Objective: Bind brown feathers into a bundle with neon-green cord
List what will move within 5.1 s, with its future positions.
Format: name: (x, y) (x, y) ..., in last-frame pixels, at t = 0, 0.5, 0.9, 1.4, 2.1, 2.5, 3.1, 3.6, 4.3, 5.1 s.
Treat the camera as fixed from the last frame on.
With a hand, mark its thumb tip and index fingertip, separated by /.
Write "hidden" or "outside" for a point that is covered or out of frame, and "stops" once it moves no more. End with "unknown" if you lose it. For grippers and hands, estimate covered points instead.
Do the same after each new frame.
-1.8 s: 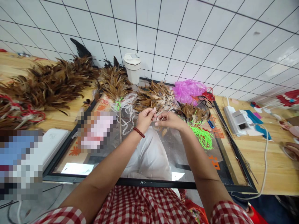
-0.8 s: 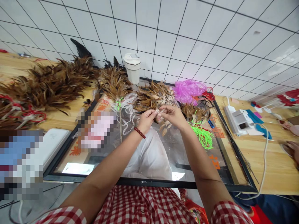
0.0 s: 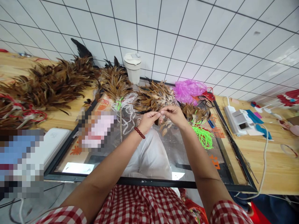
small bunch of brown feathers: (159, 118) (154, 117) (153, 116) (154, 114) (155, 114) (149, 112) (155, 115) (154, 116) (158, 117) (160, 118)
left hand: (163, 114)/(162, 118) (159, 111)/(157, 114) (157, 110)/(157, 113) (157, 109)/(156, 112) (157, 111)/(157, 110) (150, 105)/(149, 109) (157, 111)/(158, 114) (157, 111)/(156, 114) (162, 113)/(160, 118) (163, 115)/(162, 119)
right hand: (160, 112)/(160, 113) (169, 117)/(165, 117) (166, 114)/(166, 115) (162, 117)/(165, 109) (156, 115)/(158, 115) (166, 119)/(164, 119) (163, 117)/(161, 119) (163, 116)/(163, 114) (161, 112)/(160, 114) (161, 112)/(161, 115)

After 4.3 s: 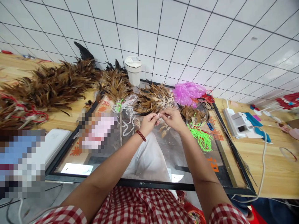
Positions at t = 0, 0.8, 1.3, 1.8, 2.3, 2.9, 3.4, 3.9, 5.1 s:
right hand: (161, 115)/(160, 116) (160, 114)/(160, 117) (160, 114)/(161, 118) (161, 115)/(160, 117) (171, 127)/(168, 125) (173, 126)/(170, 128) (170, 122)/(168, 123) (166, 118)/(163, 119) (164, 114)/(166, 116)

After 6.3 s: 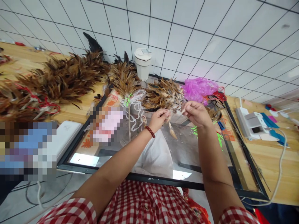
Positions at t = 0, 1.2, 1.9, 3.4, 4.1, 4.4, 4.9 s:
single light brown feather: (172, 133) (172, 133) (172, 133) (172, 133) (170, 118) hidden hidden
right hand: (183, 108)/(182, 110) (168, 111)/(167, 111) (170, 112)/(170, 113) (170, 110)/(169, 112) (168, 113)/(167, 114) (169, 109)/(167, 111) (178, 108)/(175, 107)

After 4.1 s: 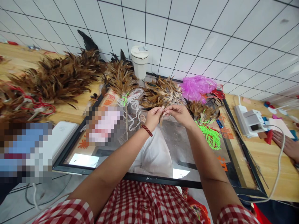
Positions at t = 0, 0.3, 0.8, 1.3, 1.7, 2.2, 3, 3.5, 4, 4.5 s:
right hand: (165, 112)/(164, 113) (167, 108)/(165, 110) (176, 107)/(173, 106) (178, 114)/(171, 109) (174, 116)/(172, 114) (171, 110)/(168, 108) (170, 113)/(169, 115) (168, 110)/(168, 109) (171, 112)/(167, 109) (169, 114)/(169, 115)

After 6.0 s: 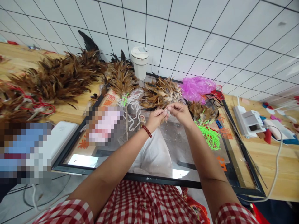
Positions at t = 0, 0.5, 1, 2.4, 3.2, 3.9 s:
left hand: (169, 111)/(168, 116) (164, 107)/(163, 114) (164, 108)/(164, 113) (168, 111)/(167, 115) (163, 107)/(163, 112) (164, 108)/(164, 112)
right hand: (169, 106)/(167, 108) (179, 110)/(174, 105) (179, 105)/(174, 105) (168, 108)/(166, 111) (175, 112)/(172, 113) (170, 111)/(170, 110)

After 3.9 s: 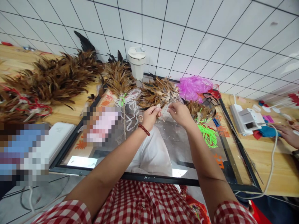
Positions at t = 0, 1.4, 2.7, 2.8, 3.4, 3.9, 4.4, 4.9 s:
left hand: (161, 107)/(161, 111) (159, 106)/(159, 110) (164, 109)/(164, 113) (165, 110)/(165, 114) (165, 110)/(165, 115) (163, 108)/(162, 114) (164, 109)/(163, 115) (167, 112)/(166, 118)
right hand: (167, 111)/(167, 109) (174, 114)/(171, 114) (170, 112)/(165, 109) (169, 112)/(164, 108) (168, 109)/(165, 100) (168, 111)/(158, 106) (169, 112)/(158, 107) (166, 113)/(161, 111)

